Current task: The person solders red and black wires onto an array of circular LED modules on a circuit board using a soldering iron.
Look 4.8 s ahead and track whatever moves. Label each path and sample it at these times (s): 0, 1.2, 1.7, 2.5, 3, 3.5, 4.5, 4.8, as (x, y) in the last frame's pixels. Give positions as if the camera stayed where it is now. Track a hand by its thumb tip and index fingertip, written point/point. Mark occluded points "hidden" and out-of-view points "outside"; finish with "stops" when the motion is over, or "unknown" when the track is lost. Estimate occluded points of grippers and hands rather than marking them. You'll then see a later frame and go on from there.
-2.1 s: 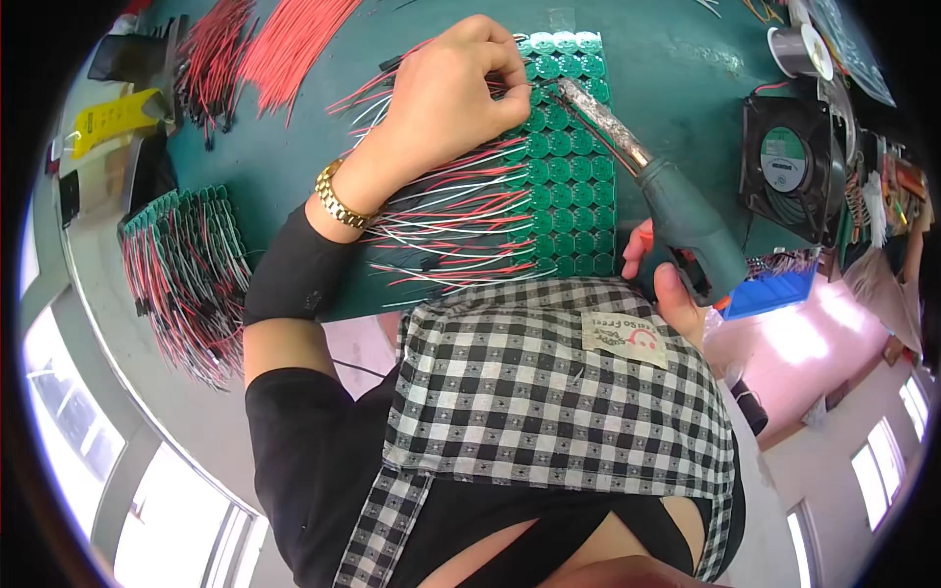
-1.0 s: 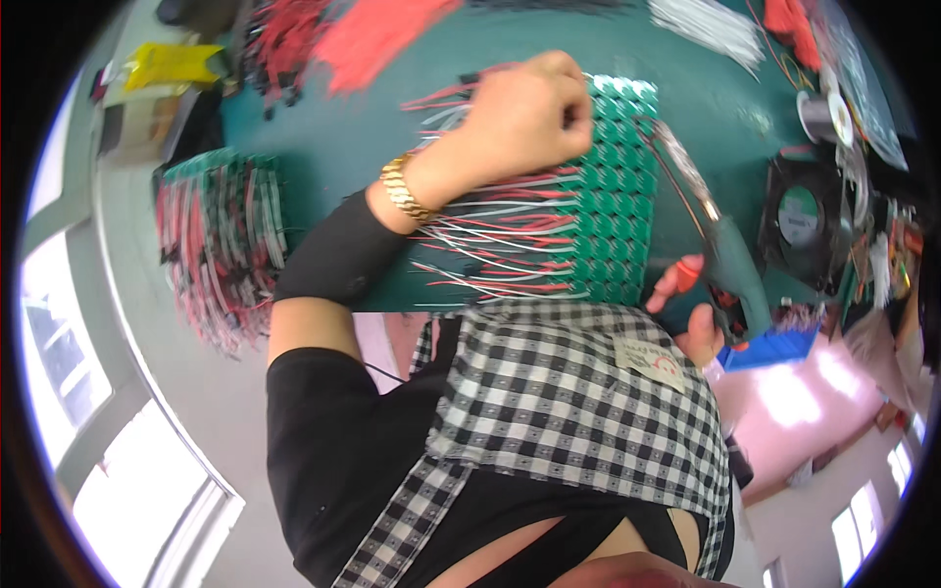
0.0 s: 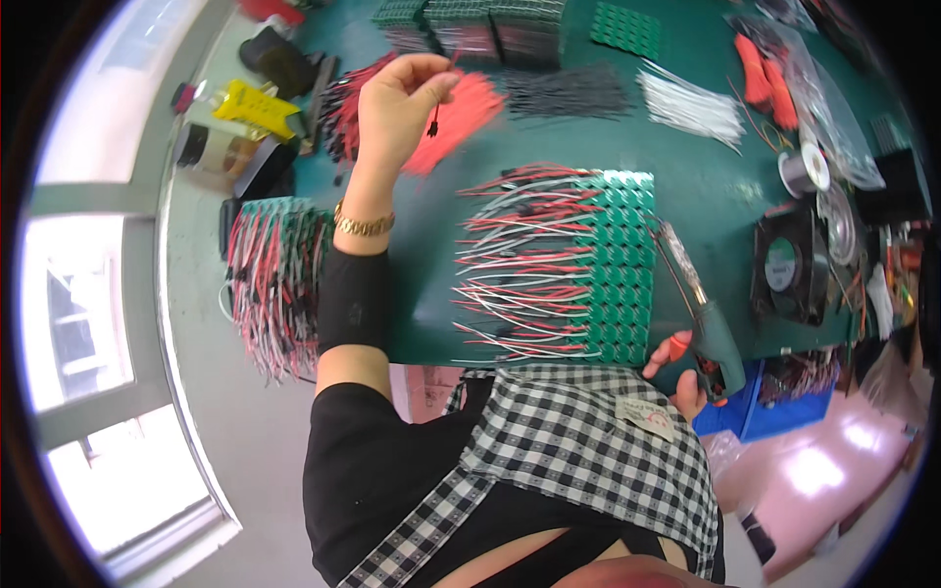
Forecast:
dark green soldering gun: (710, 323) (687, 318) (698, 322) (693, 319) (698, 319) (711, 322) (696, 321) (702, 323)
red and black connector wire: (441, 91) (596, 222) (603, 219) (603, 223) (610, 226) hidden hidden hidden
red and black connector wire: hidden hidden hidden hidden hidden hidden (415, 92) (588, 184)
left hand: (447, 76)/(447, 66) (586, 223)/(579, 218) (591, 222)/(585, 217) (591, 230)/(587, 225) (599, 229)/(595, 224) (599, 228)/(595, 223) (408, 95)/(403, 98) (569, 181)/(563, 179)
right hand: (690, 375)/(684, 330) (665, 369)/(663, 341) (672, 373)/(670, 336) (669, 373)/(668, 343) (672, 373)/(671, 343) (688, 376)/(685, 332) (674, 361)/(675, 328) (679, 367)/(676, 330)

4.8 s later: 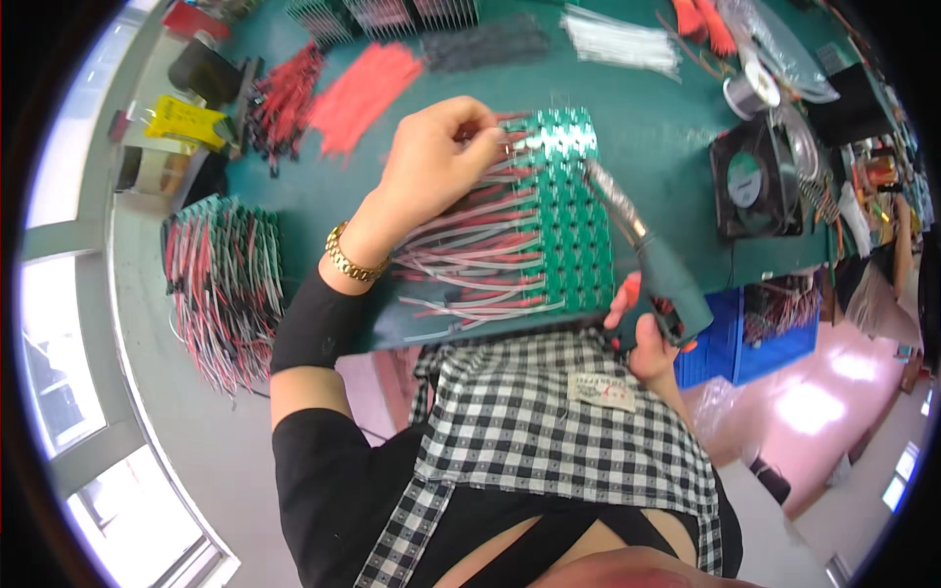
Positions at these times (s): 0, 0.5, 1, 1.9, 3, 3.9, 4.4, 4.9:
dark green soldering gun: (659, 265) (653, 286) (645, 286) (646, 295) (658, 284) (694, 277) (691, 242) (692, 250)
red and black connector wire: (503, 134) (520, 162) (536, 191) (540, 192) (541, 189) hidden hidden hidden
right hand: (642, 317)/(631, 278) (630, 341)/(624, 297) (621, 344)/(616, 313) (626, 348)/(619, 315) (641, 343)/(631, 302) (669, 339)/(665, 285) (697, 295)/(667, 261) (698, 298)/(664, 268)

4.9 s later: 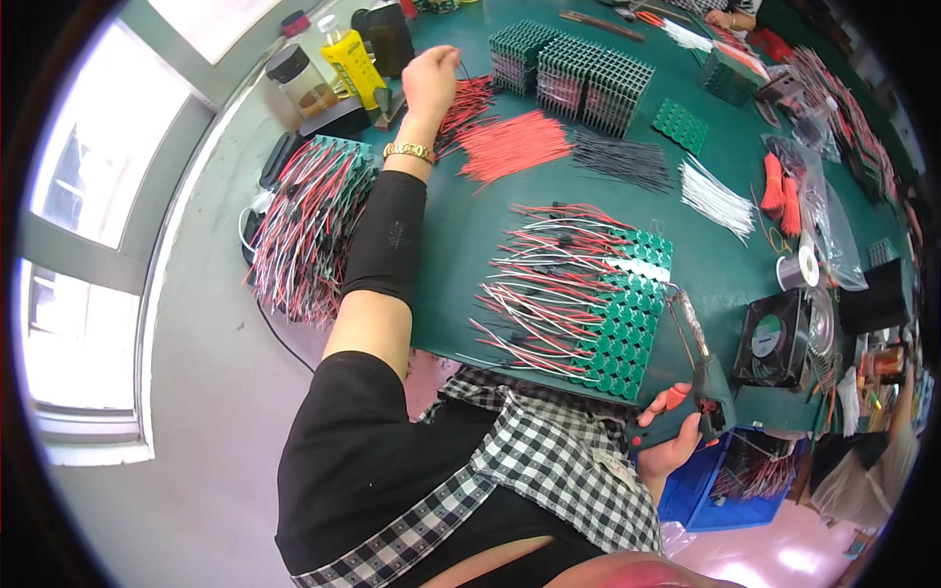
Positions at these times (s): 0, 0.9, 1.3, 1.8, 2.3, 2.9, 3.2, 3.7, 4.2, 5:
dark green soldering gun: (710, 376) (667, 421) (663, 411) (669, 414) (684, 420) (677, 418) (667, 415) (662, 411) (678, 413) (689, 417)
red and black connector wire: (462, 63) (615, 305) (607, 299) (605, 305) (607, 305) (614, 303) (614, 304) (616, 305) (616, 305) hidden
left hand: (457, 52)/(458, 51) (608, 304)/(611, 298) (604, 303)/(605, 297) (601, 302)/(603, 295) (603, 302)/(605, 293) (605, 302)/(608, 300) (606, 300)/(609, 298) (607, 301)/(610, 298) (607, 301)/(609, 299) (506, 106)/(502, 108)
right hand: (702, 415)/(682, 385) (634, 458)/(640, 421) (634, 450)/(638, 416) (636, 450)/(639, 415) (655, 456)/(653, 419) (652, 456)/(647, 417) (641, 452)/(639, 417) (634, 446)/(638, 412) (654, 456)/(659, 412) (659, 451)/(669, 416)

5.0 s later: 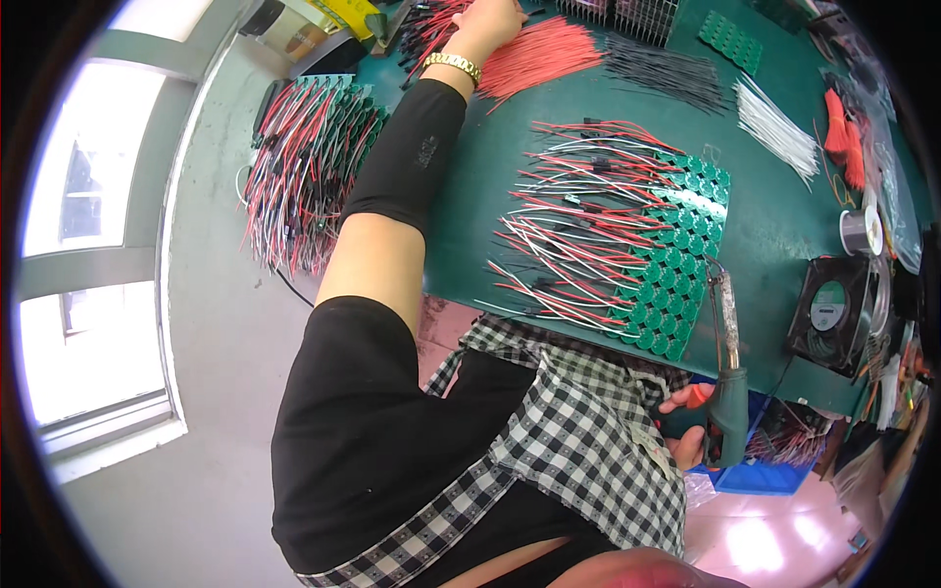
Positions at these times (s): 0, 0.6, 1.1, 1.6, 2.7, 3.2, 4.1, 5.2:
dark green soldering gun: (731, 391) (722, 394) (721, 395) (721, 392) (719, 385) (702, 403) (687, 398) (693, 404)
red and black connector wire: hidden (521, 21) outside (639, 189) (646, 258) (639, 264) (638, 263) (647, 266)
left hand: (520, 16)/(515, 18) (510, 23)/(510, 16) outside (645, 187)/(631, 186) (639, 257)/(634, 248) (630, 256)/(627, 253) (628, 256)/(624, 254) (636, 262)/(639, 259)
right hand: (693, 427)/(709, 384) (683, 431)/(698, 387) (686, 434)/(699, 390) (687, 435)/(690, 382) (685, 425)/(687, 375) (671, 443)/(673, 392) (654, 440)/(664, 394) (658, 448)/(664, 397)

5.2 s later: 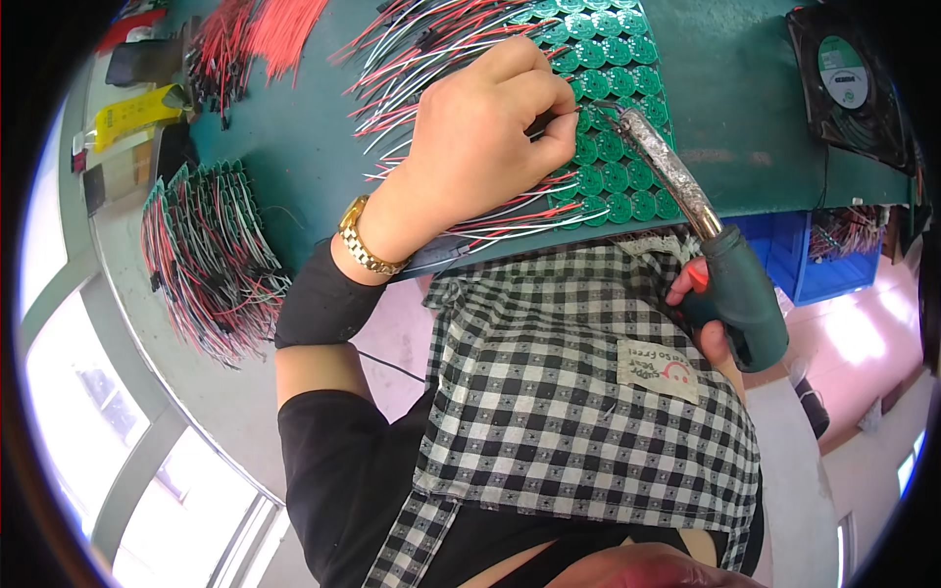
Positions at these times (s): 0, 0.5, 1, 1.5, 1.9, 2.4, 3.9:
dark green soldering gun: (732, 262) (730, 260) (752, 260) (749, 240) (736, 235) (734, 232) (725, 280)
left hand: (560, 113)/(558, 108) (559, 111)/(560, 106) (559, 112)/(560, 108) (277, 5)/(263, 14) (224, 13)/(219, 21) (204, 15)/(199, 23) (554, 136)/(554, 133)
right hand: (707, 343)/(692, 262) (703, 334)/(691, 266) (719, 322)/(709, 251) (726, 309)/(723, 233) (712, 309)/(704, 233) (715, 309)/(703, 232) (697, 342)/(689, 279)

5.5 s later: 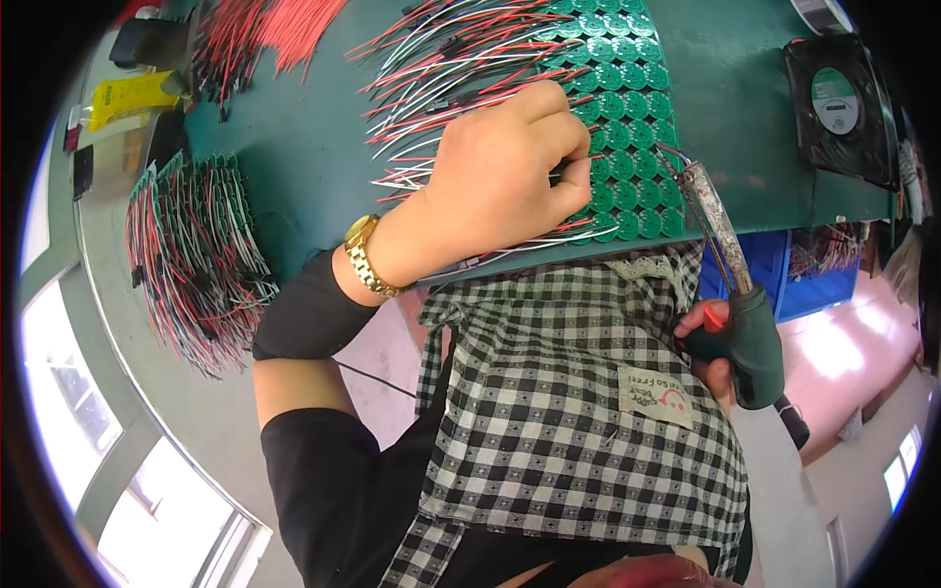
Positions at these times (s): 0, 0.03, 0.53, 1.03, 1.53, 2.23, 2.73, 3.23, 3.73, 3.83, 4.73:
dark green soldering gun: (751, 319) (752, 319) (729, 306) (722, 312) (737, 301) (719, 262) (707, 264) (720, 288) (740, 314) (736, 318) (711, 323)
red and black connector wire: hidden hidden hidden hidden hidden hidden hidden (444, 9) (583, 194) (581, 192) (586, 184)
left hand: (568, 156)/(570, 153) (570, 155)/(571, 152) (574, 164)/(577, 161) (576, 163)/(576, 160) (580, 163)/(578, 159) (276, 3)/(276, 5) (275, 3)/(262, 4) outside (568, 191)/(576, 189) (565, 188)/(567, 188) (565, 180)/(568, 181)
right hand: (715, 374)/(711, 300) (714, 372)/(710, 300) (702, 368)/(688, 303) (684, 359)/(692, 315) (703, 346)/(699, 296) (680, 309)/(690, 283) (671, 314)/(678, 271) (697, 323)/(680, 293) (715, 371)/(705, 296) (713, 375)/(699, 308) (670, 338)/(672, 322)

